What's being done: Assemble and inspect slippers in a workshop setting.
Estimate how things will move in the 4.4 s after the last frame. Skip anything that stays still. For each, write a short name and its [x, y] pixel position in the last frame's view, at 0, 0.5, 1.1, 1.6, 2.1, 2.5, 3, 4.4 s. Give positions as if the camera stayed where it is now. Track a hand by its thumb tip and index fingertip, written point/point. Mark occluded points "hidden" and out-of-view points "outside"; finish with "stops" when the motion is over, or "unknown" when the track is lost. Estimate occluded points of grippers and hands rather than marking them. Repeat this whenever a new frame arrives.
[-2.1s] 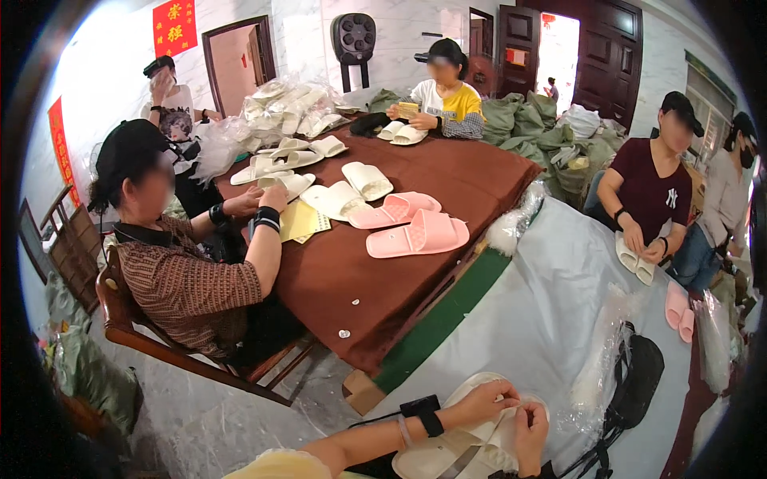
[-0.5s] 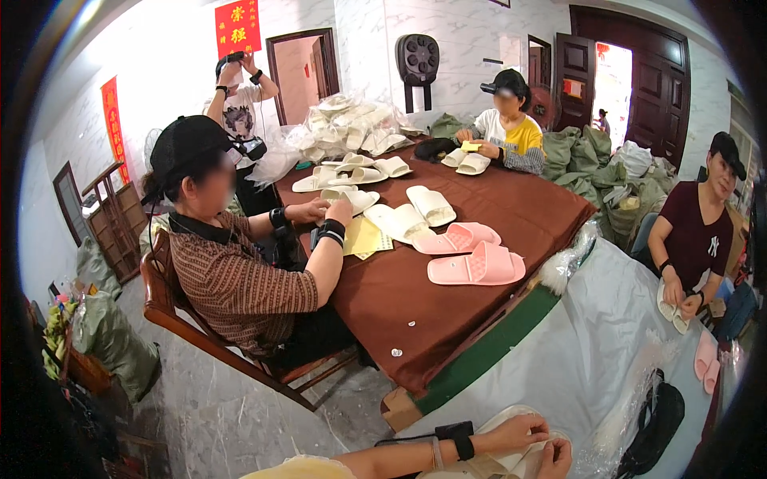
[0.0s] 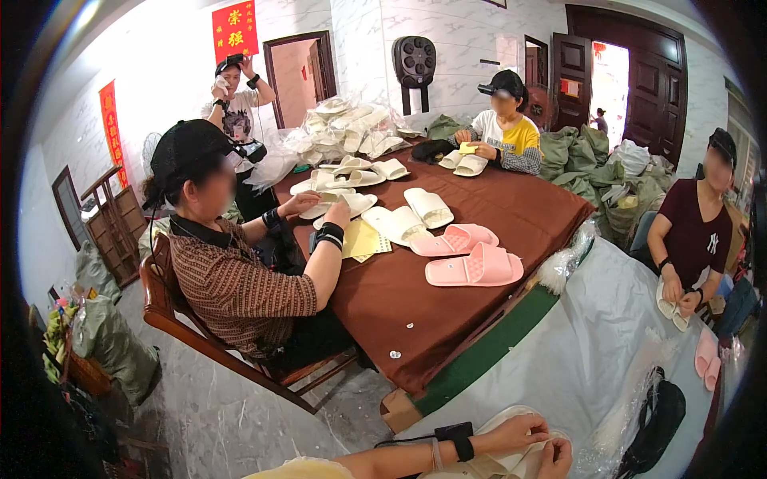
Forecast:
pair of cream slippers: [503, 459] [504, 458] [499, 463] [495, 469] stops

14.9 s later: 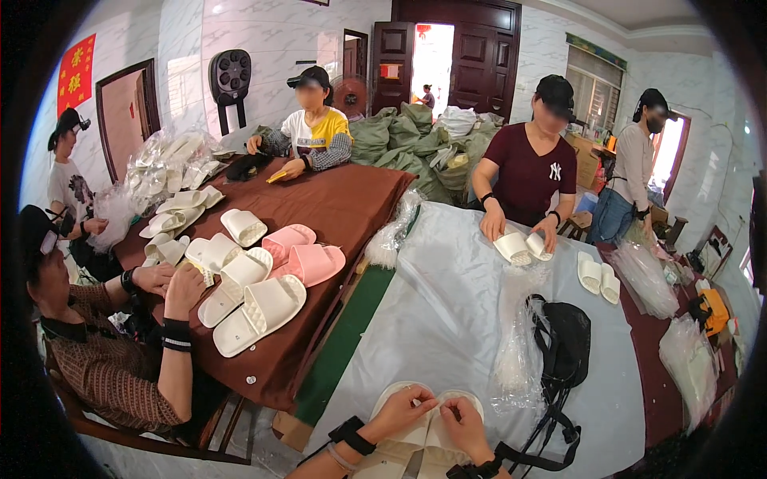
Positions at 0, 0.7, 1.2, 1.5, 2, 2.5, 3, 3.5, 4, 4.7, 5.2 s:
pair of cream slippers: [421, 443] [421, 444] [423, 442] [419, 443] [413, 427] [418, 432] stops
left hand: [435, 402]/[432, 401] [435, 402]/[433, 400] [435, 400]/[433, 400] [431, 400]/[428, 400] [417, 398]/[413, 398] [423, 400]/[419, 398] stops
right hand: [443, 409]/[446, 408] [445, 409]/[447, 408] [446, 408]/[448, 408] [442, 409]/[444, 408] [428, 403]/[431, 398] [433, 408]/[436, 403] stops

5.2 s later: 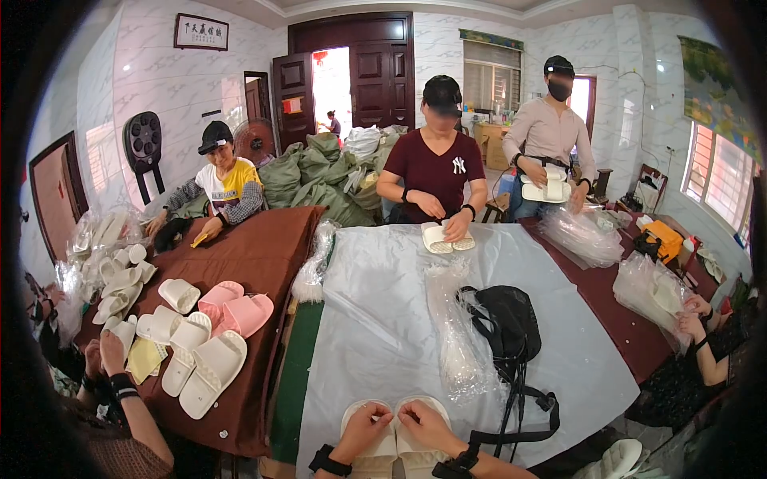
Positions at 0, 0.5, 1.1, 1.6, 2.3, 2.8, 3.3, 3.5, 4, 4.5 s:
pair of cream slippers: [395, 447] [395, 448] [397, 452] [509, 422] [582, 355] stops
pair of cream slippers: [200, 365] [200, 365] [200, 365] [200, 365] [204, 363] [191, 350] [363, 402] [388, 417] [388, 417] [396, 422]
left hand: [391, 416]/[387, 414] [390, 416]/[388, 414] [387, 411]/[385, 409] [317, 431]/[315, 432] [193, 354]/[186, 353] [199, 342]/[196, 334] [345, 409]/[342, 391] [355, 435]/[338, 412] [379, 445]/[356, 418] [406, 466]/[387, 437]
right hand: [401, 416]/[403, 413] [403, 417]/[404, 413] [405, 416]/[406, 413] [567, 385]/[566, 385] [576, 339]/[574, 324] [540, 376]/[529, 374] [480, 405]/[472, 402] [504, 407]/[500, 406] [460, 432]/[461, 426] [439, 418]/[433, 394]

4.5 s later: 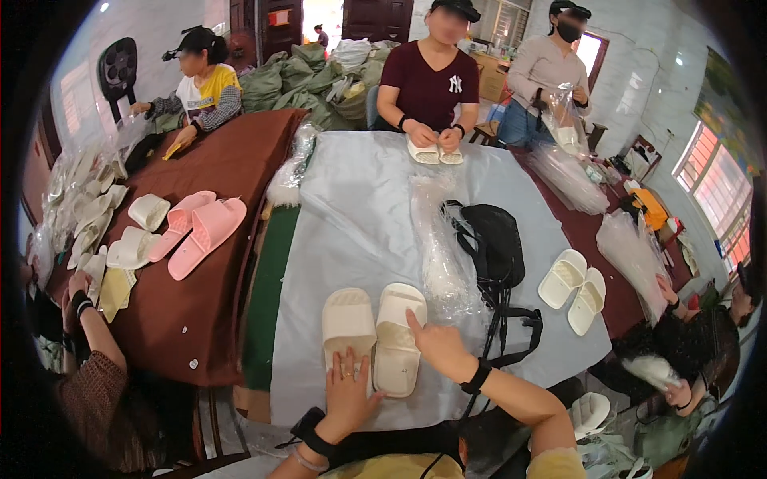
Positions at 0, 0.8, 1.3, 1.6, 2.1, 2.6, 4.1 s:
thin clear plastic tie: hidden [484, 304] [519, 321] [499, 305] [489, 325] [482, 329] [480, 239]
left hand: [384, 392]/[364, 358] [399, 404]/[387, 371] [398, 409]/[395, 379] [438, 429]/[450, 411] outside outside [486, 423]/[491, 423]
right hand: [418, 340]/[413, 312] [489, 306]/[491, 305] [536, 339]/[537, 333] [523, 332]/[522, 324] [496, 338]/[495, 332] [488, 342]/[487, 337] [490, 255]/[493, 257]

